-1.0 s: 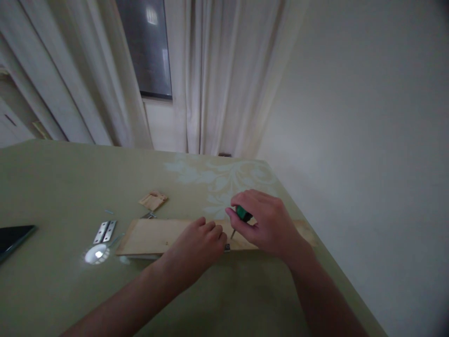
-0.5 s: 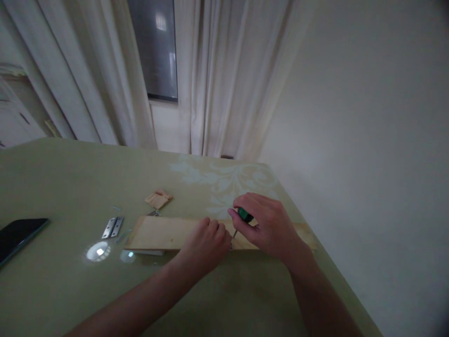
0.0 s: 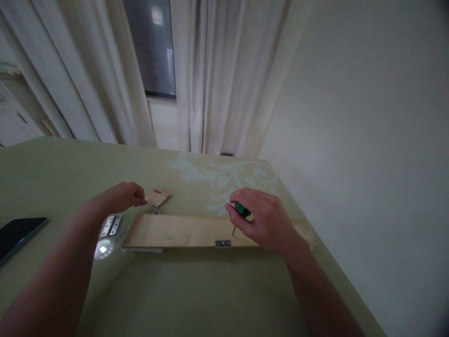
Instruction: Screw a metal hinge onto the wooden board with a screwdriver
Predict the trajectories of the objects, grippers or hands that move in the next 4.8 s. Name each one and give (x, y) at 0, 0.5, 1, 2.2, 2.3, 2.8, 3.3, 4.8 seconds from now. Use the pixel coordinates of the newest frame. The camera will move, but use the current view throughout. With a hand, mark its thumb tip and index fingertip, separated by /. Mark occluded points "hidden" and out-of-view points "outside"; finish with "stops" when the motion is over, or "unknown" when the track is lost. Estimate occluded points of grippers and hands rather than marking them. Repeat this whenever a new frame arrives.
green-handled screwdriver: (240, 212) (247, 213) (251, 212) (248, 214) (246, 215) (249, 220) (247, 217) (231, 210)
left hand: (147, 200)/(139, 205) (196, 198)/(194, 201) (225, 225)/(217, 226) (226, 225)/(219, 226) (226, 225)/(218, 225) (224, 223)/(227, 215) (239, 231)/(236, 236) (246, 235)/(240, 223)
right hand: (229, 206)/(232, 210) (235, 207)/(240, 213) (241, 205)/(243, 210) (235, 205)/(247, 209) (237, 207)/(243, 213) (243, 216)/(238, 205) (232, 222)/(227, 210) (221, 227)/(229, 213)

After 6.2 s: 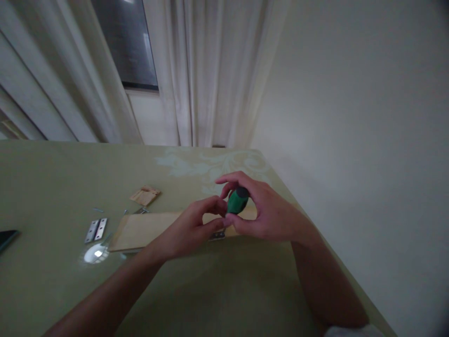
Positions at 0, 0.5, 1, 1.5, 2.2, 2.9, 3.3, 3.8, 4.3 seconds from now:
green-handled screwdriver: (236, 202) (236, 195) (240, 201) (236, 201) (235, 198) (235, 198) (234, 198) (225, 192) (242, 198)
left hand: (232, 219)/(230, 218) (211, 233)/(217, 230) (216, 223)/(219, 222) (229, 224)/(234, 230) (233, 227)/(229, 229) (234, 227)/(228, 225) (234, 227)/(230, 225) (233, 222)/(232, 226) (235, 226)/(233, 228)
right hand: (225, 218)/(216, 185) (221, 206)/(222, 184) (228, 202)/(218, 186) (228, 206)/(215, 184) (223, 201)/(225, 185) (224, 204)/(221, 180) (228, 204)/(221, 180) (229, 203)/(222, 173) (232, 198)/(223, 175)

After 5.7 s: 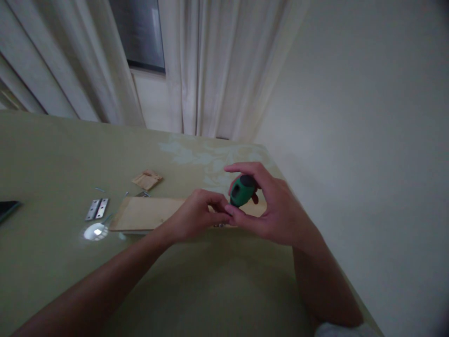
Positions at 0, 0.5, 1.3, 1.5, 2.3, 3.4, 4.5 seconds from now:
green-handled screwdriver: (241, 193) (254, 200) (247, 196) (245, 195) (252, 196) (257, 187) (252, 189)
left hand: (233, 218)/(231, 220) (236, 215)/(233, 213) (239, 219)/(234, 213) (237, 222)/(236, 222) (227, 229)/(229, 224) (158, 171)/(149, 179) (142, 183)/(139, 179)
right hand: (228, 208)/(225, 173) (226, 209)/(228, 169) (222, 212)/(228, 170) (222, 213)/(227, 171) (228, 202)/(229, 174) (238, 181)/(243, 163) (234, 193)/(236, 176)

